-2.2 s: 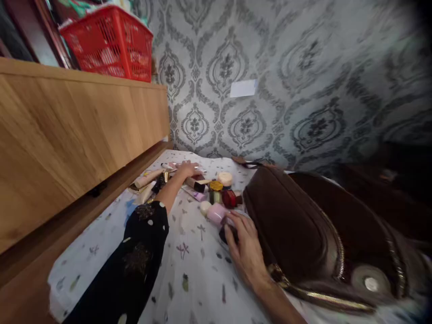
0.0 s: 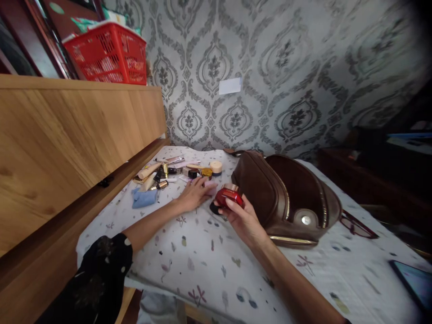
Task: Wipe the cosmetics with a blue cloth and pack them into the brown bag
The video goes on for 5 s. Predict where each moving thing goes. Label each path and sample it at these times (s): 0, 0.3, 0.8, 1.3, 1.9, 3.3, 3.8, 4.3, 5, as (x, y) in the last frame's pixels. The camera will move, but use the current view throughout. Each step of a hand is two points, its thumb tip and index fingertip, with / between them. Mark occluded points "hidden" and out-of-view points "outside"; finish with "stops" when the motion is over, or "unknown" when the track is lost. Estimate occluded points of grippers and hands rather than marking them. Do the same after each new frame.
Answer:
red jar with rose-gold lid: (229, 197) (218, 217) (217, 244) (214, 241) (212, 236) hidden (213, 225) (215, 234) (221, 240)
blue cloth: (144, 197) (144, 197) (144, 197) (144, 197) (144, 197) (144, 197) (144, 197) (168, 198) (214, 198)
round pale lilac compact: (225, 196) (226, 197) (227, 190) (223, 186) stops
pink egg-shaped cosmetic: (211, 188) (218, 178) (220, 174) stops
left hand: (209, 198)/(215, 186) (218, 185)/(221, 174) (221, 197)/(229, 194) (162, 189)/(157, 173) (165, 174)/(162, 166) (171, 153)/(170, 150) (175, 158)/(176, 155) unknown
right hand: (225, 199)/(226, 190) (228, 220)/(211, 209) (217, 244)/(197, 231) (214, 239)/(197, 227) (215, 234)/(198, 224) unknown

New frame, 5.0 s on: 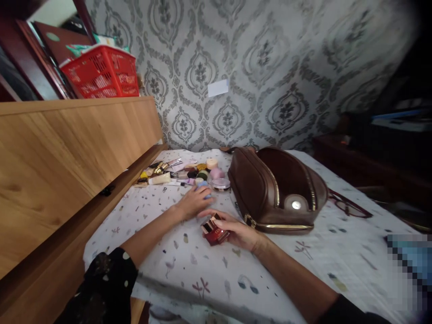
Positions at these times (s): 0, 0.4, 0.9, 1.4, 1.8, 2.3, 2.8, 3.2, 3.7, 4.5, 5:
red jar with rose-gold lid: (215, 230) (215, 231) (216, 229) (217, 217) (214, 209) (216, 214) (213, 212) (211, 211) (214, 215) (211, 214) (210, 214)
blue cloth: (205, 193) (189, 184) (185, 183) (194, 185) (198, 194) (209, 213) (206, 209) (204, 208) (209, 208) (204, 209) (201, 209)
round pale lilac compact: (220, 184) (222, 183) (212, 175) (209, 179) stops
left hand: (204, 202)/(212, 198) (207, 193)/(216, 188) (199, 181)/(211, 171) (188, 190)/(192, 182) (198, 192)/(202, 185) (212, 216)/(216, 202) (206, 211)/(212, 201) (205, 210)/(211, 204) (210, 218)/(219, 211) (211, 209)/(207, 200) (208, 210)/(204, 200)
right hand: (213, 220)/(200, 217) (213, 221)/(200, 217) (216, 222)/(201, 217) (218, 207)/(207, 205) (212, 208)/(218, 190) (205, 224)/(213, 192) (202, 221)/(207, 203) (203, 223)/(211, 197) (206, 225)/(211, 207) (202, 224)/(207, 204) (202, 225)/(205, 203)

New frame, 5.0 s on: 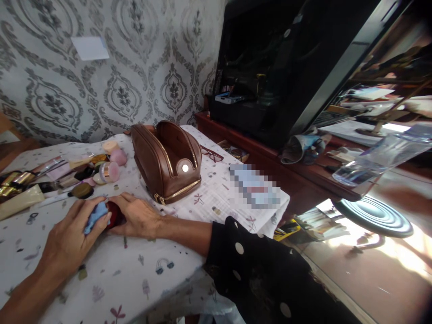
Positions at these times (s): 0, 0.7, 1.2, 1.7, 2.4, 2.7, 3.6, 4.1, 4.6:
blue cloth: (97, 216) (96, 218) (90, 219) (86, 218) stops
left hand: (104, 212)/(103, 201) (106, 219)/(106, 199) (99, 217)/(106, 203) (97, 208)/(100, 204) (96, 208)/(100, 204) (99, 212)/(101, 205) (97, 211)/(100, 203) (97, 213)/(102, 204) (96, 211)/(96, 207)
right hand: (105, 235)/(104, 204) (105, 234)/(102, 203) (98, 234)/(106, 197) (98, 246)/(97, 198) (101, 234)/(104, 198) (99, 231)/(107, 200) (102, 235)/(108, 199) (96, 231)/(107, 204) (102, 244)/(98, 203)

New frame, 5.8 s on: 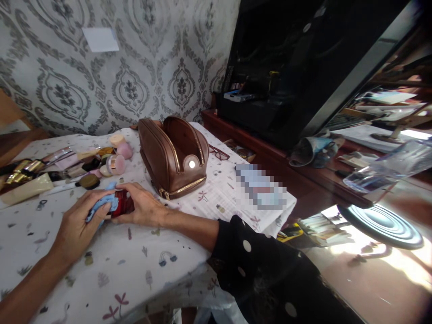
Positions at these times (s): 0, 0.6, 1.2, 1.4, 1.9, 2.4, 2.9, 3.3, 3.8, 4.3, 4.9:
blue cloth: (103, 205) (102, 199) (103, 201) (101, 200) (101, 197) (108, 197) (101, 201) (102, 200) (104, 196) stops
left hand: (107, 203)/(113, 196) (107, 197)/(110, 191) (110, 200)/(110, 200) (108, 199)/(109, 196) (105, 200)/(112, 193) (117, 208)/(116, 185) (105, 201)/(113, 187) (111, 205)/(115, 191) (114, 205)/(114, 190) (117, 207)/(114, 189) (112, 204)/(113, 187)
right hand: (110, 225)/(112, 188) (110, 214)/(117, 190) (107, 208)/(119, 197) (107, 209)/(116, 199) (104, 207)/(108, 200) (111, 194)/(119, 197) (108, 192)/(121, 201) (110, 194)/(115, 186) (112, 193)/(117, 188) (111, 193)/(124, 190) (112, 198)/(120, 186)

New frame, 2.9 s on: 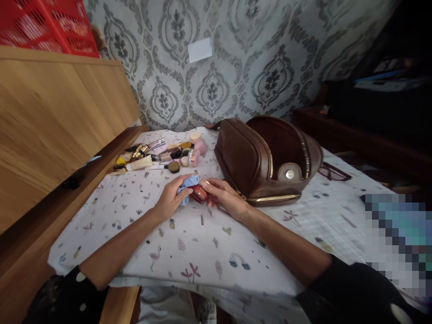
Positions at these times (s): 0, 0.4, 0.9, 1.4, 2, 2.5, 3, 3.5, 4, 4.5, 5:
red jar with rose-gold lid: (200, 193) (200, 192) (200, 190) (202, 188) (201, 187) (201, 187) stops
left hand: (193, 187)/(196, 177) (196, 192)/(197, 181) (197, 193)/(197, 180) (198, 195)/(196, 179) (194, 191)/(196, 178) (196, 196)/(197, 176) (193, 193)/(197, 177) (195, 195)/(195, 175) (194, 194)/(197, 176) (193, 190)/(194, 175) (195, 195)/(199, 174)
right hand: (198, 181)/(201, 192) (196, 183)/(196, 177) (198, 182)/(197, 179) (197, 182)/(202, 182) (197, 186)/(200, 178) (196, 190)/(201, 181) (197, 187)/(200, 181) (197, 191)/(198, 174) (198, 186)/(202, 181) (197, 190)/(198, 176) (200, 184)/(204, 180)

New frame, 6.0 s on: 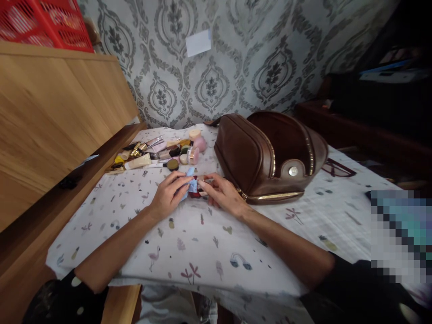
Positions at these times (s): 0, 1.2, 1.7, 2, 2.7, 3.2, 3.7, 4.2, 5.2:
blue cloth: (191, 182) (195, 179) (187, 191) (188, 191) (181, 195) (181, 204) (173, 211) (173, 209) (180, 210)
left hand: (187, 184)/(195, 179) (187, 186)/(199, 174) (186, 176)/(190, 187) (192, 179)/(198, 181) (190, 180)/(192, 179) (188, 175)/(193, 187) (188, 175)/(190, 185) (189, 176)/(187, 188) (190, 168)/(199, 174)
right hand: (198, 182)/(200, 183) (202, 175)/(201, 180) (202, 177)/(202, 174) (197, 188)/(199, 173) (198, 193)/(199, 171) (195, 199)/(191, 180) (189, 207)/(190, 180) (189, 207)/(189, 183) (192, 203)/(196, 172)

